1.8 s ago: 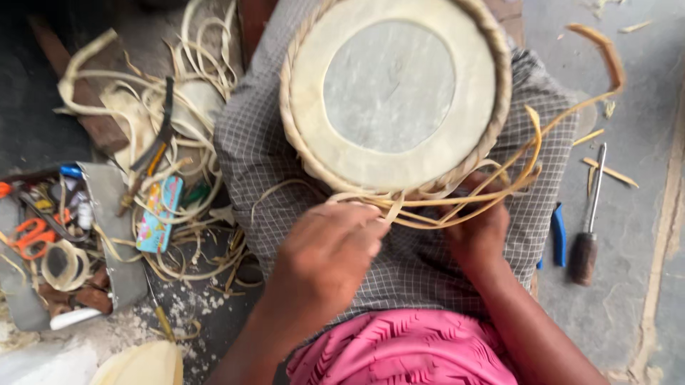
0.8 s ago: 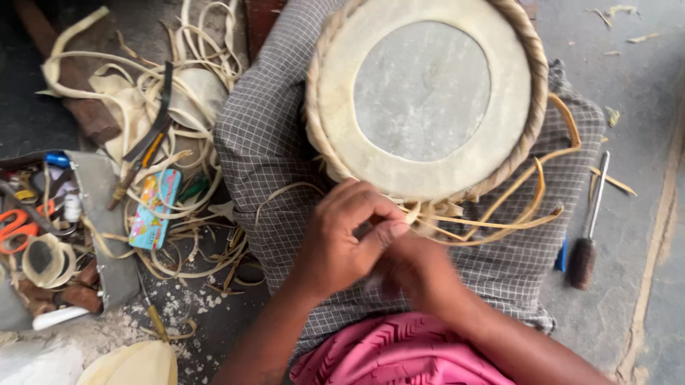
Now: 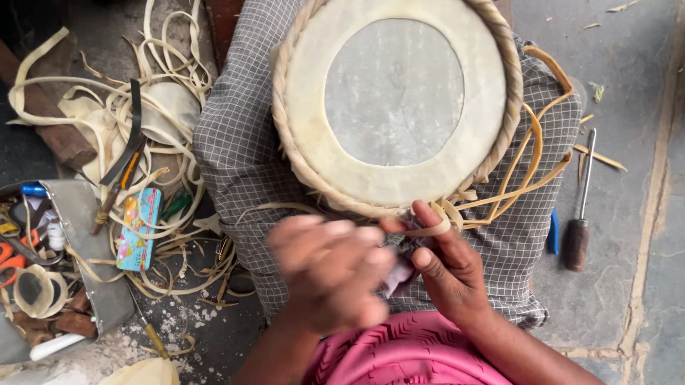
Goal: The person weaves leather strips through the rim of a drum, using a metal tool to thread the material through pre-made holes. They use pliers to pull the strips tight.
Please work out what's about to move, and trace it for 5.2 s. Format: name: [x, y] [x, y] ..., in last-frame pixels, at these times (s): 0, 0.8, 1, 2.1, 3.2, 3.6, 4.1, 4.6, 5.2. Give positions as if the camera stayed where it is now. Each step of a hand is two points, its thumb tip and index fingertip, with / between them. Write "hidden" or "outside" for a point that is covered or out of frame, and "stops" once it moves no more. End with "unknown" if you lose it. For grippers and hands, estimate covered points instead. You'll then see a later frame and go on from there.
drum with braided hide rim: [395, 94] [416, 95] [401, 90] [393, 91] [391, 97] [393, 99] [390, 100] [394, 87] [399, 88]
bunch of tan rawhide strips: [508, 195] [508, 195] [508, 195] [473, 206] [501, 209] [519, 182] [509, 177] [517, 194] [517, 194]
pale leather lacing strip: [437, 227] [459, 228] [443, 234] [434, 229] [414, 241] [497, 250] [500, 268] [451, 208] [433, 215]
small lilac cloth rag: [401, 267] [454, 305] [457, 294] [588, 151] [508, 278] [600, 317] [599, 331] [513, 291] [400, 239]
left hand: [390, 294]/[387, 249] [413, 233]/[412, 199] [412, 222]/[417, 196] [408, 212]/[426, 201] [412, 222]/[420, 200] [416, 222]/[419, 198] [425, 216]/[419, 200] [426, 242]/[427, 231] [416, 252]/[412, 230]
right hand: [423, 257]/[415, 213] [448, 262]/[428, 232] [452, 280]/[445, 236] [492, 202]/[478, 187] [460, 239]/[441, 231] [534, 269]/[531, 285] [561, 288]/[549, 288] [547, 333]/[514, 325] [418, 249]/[405, 218]

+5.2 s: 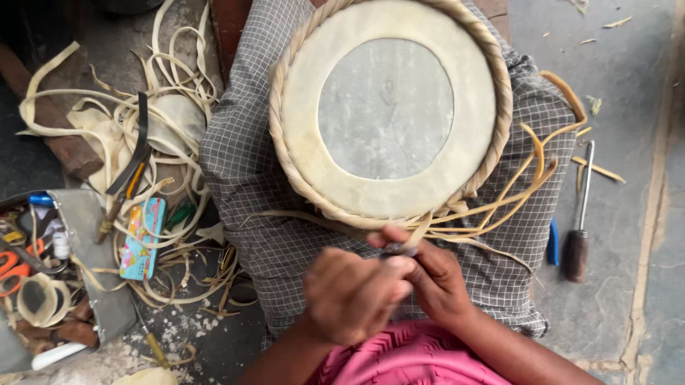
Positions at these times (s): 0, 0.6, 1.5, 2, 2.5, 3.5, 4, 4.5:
drum with braided hide rim: [387, 109] [378, 117] [388, 121] [389, 112] [390, 121] [383, 122] [376, 126] [378, 130]
bunch of tan rawhide strips: [498, 209] [498, 209] [497, 224] [497, 213] [472, 233] [499, 189] [492, 206] [493, 193]
pale leather lacing strip: [417, 233] [427, 233] [430, 234] [430, 234] [430, 234] [446, 223] [467, 271] [511, 285]
small lilac cloth rag: [394, 252] [415, 297] hidden hidden hidden [482, 285] [557, 307] [604, 338]
left hand: [402, 269]/[398, 247] [396, 203]/[380, 201] [385, 234]/[394, 217] [402, 236]/[412, 222] [401, 238]/[415, 225] [394, 234]/[415, 214] [393, 242]/[408, 227] [406, 252]/[399, 229]
right hand: [413, 262]/[400, 231] [413, 252]/[401, 255] [489, 257]/[487, 239] [485, 242]/[479, 201] [484, 256]/[480, 234] [456, 255]/[451, 237] [490, 270]/[479, 278] [534, 302]/[545, 312]

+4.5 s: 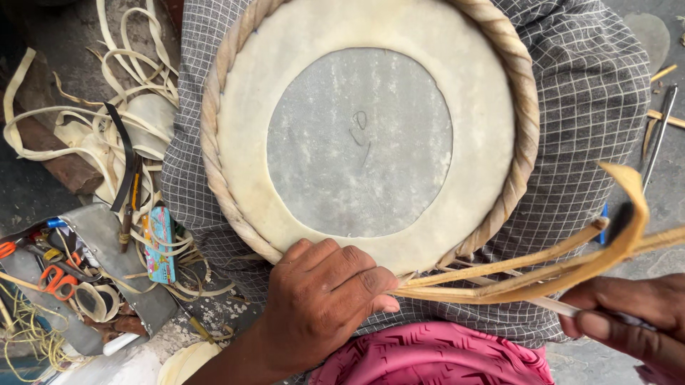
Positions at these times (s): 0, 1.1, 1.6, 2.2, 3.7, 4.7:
drum with braided hide rim: [361, 141] [365, 140] [360, 136] [368, 141] [350, 142] [310, 134]
bunch of tan rawhide strips: [514, 278] [502, 273] [500, 264] [469, 275] [455, 260] [437, 287]
pale leather lacing strip: [541, 303] [438, 310] stops
small lilac cloth rag: [655, 369] [586, 295] [567, 284] outside hidden hidden
metal awl with wooden handle: [642, 182] [642, 182] [642, 182] [642, 182] [642, 182] [627, 208]
left hand: [399, 311]/[390, 282] [387, 292]/[390, 295] [397, 300]/[390, 284] [388, 290]/[390, 281] [408, 293]/[391, 286] [398, 265]/[383, 267]
right hand: [569, 314]/[582, 323] [477, 312]/[458, 305] [471, 303]/[453, 288] [443, 339]/[452, 337] [486, 291]/[487, 252] [586, 217]/[583, 218]

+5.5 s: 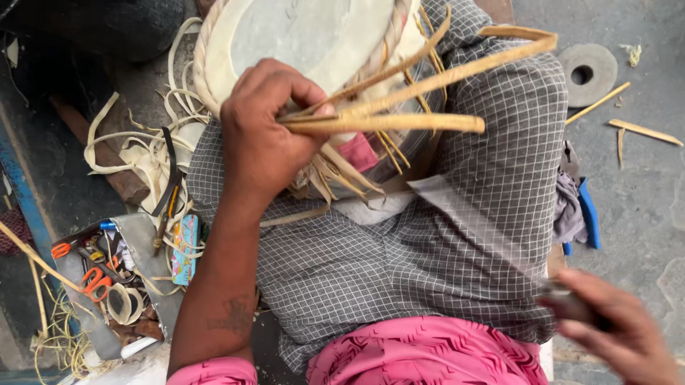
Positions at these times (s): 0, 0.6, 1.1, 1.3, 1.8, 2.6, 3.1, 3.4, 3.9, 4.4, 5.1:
drum with braided hide rim: [305, 37] [300, 38] [336, 74] stops
bunch of tan rawhide strips: [385, 112] [396, 124] [430, 192] stops
pale leather lacing strip: [291, 218] [291, 218] [291, 218] [291, 218] [381, 203] [337, 238] [332, 136] [350, 240] [400, 240] [402, 159] [371, 163]
metal awl with wooden handle: [546, 287] [498, 241] [449, 253] [456, 246] [438, 261] stops
left hand: [336, 106]/[312, 103] [342, 123]/[322, 120] [341, 257]/[337, 226] [328, 211]/[319, 210] [361, 234]/[344, 234] [337, 201]/[337, 199] [347, 194]/[346, 185] [326, 239]/[322, 222] [393, 324]/[384, 232] [346, 191]/[341, 178] [351, 152]/[344, 153]
right hand: [571, 320]/[570, 269] [509, 285]/[504, 239] [449, 281]/[443, 243] [455, 271]/[453, 227] [386, 258]/[382, 244] [355, 259]/[349, 270] [402, 266]/[370, 227] [447, 279]/[435, 249] [423, 298]/[404, 275] [403, 168]/[396, 161] [418, 143]/[429, 137]

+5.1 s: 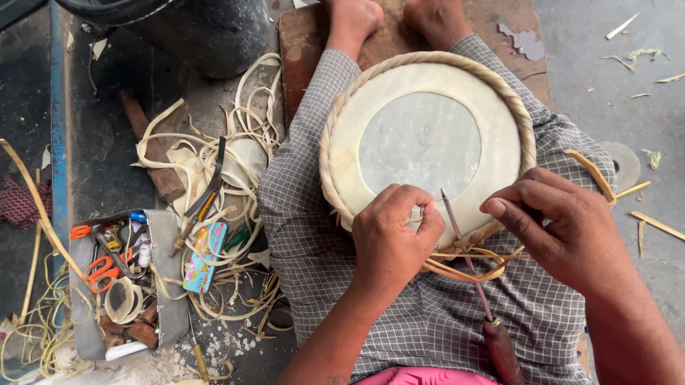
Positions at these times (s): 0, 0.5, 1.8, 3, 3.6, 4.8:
drum with braided hide rim: [423, 150] [423, 150] [383, 168] [493, 141] [493, 141] [403, 157]
pale leather lacing strip: [417, 217] [429, 208] [400, 214] [434, 250] [452, 239] [445, 271]
small lilac cloth rag: [591, 283] [591, 283] [591, 283] [591, 283] [583, 286] [444, 349]
left hand: [432, 206]/[427, 206] [439, 204]/[433, 200] [406, 230]/[408, 214] [438, 274]/[445, 250] [429, 257]/[426, 229] [418, 251]/[414, 226]
right hand: [492, 210]/[498, 205] [457, 200]/[457, 191] [482, 237]/[497, 215] [464, 263]/[474, 238] [590, 245]/[594, 254] [450, 301]/[439, 314]

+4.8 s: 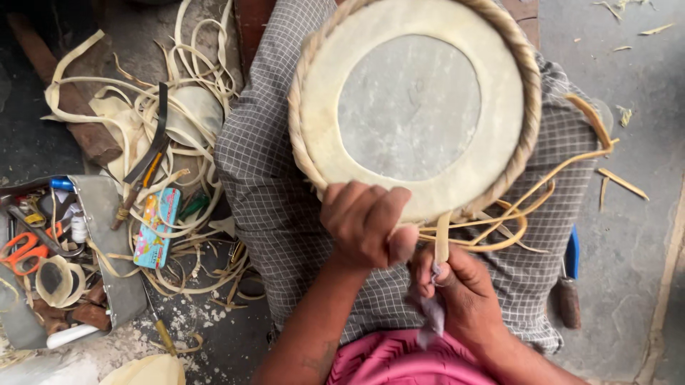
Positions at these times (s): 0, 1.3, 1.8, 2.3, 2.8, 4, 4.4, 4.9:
drum with braided hide rim: [411, 108] [424, 104] [428, 111] [411, 140] [428, 108] [445, 89] [432, 99] [434, 97]
bunch of tan rawhide strips: [503, 222] [469, 225] [560, 176] [496, 214] [453, 214] [510, 222] [509, 247] [518, 247]
pale leather lacing strip: [442, 241] [408, 220] [420, 218] [431, 216] hidden [404, 235] [498, 299] [507, 273]
small lilac cloth rag: [430, 312] hidden [433, 228] outside hidden hidden [575, 306] hidden
left hand: [416, 223]/[409, 190] [419, 238]/[425, 218] [431, 228]/[430, 218] [440, 238]/[440, 224] [442, 236]/[431, 214] [417, 244]/[431, 230] [426, 268]/[416, 233] [430, 272]/[428, 235]
right hand: [440, 267]/[428, 280] [492, 237]/[490, 211] [457, 258]/[444, 207] outside [468, 222]/[459, 199] [458, 248]/[465, 228] [558, 357]/[574, 344] [559, 344]/[581, 336]

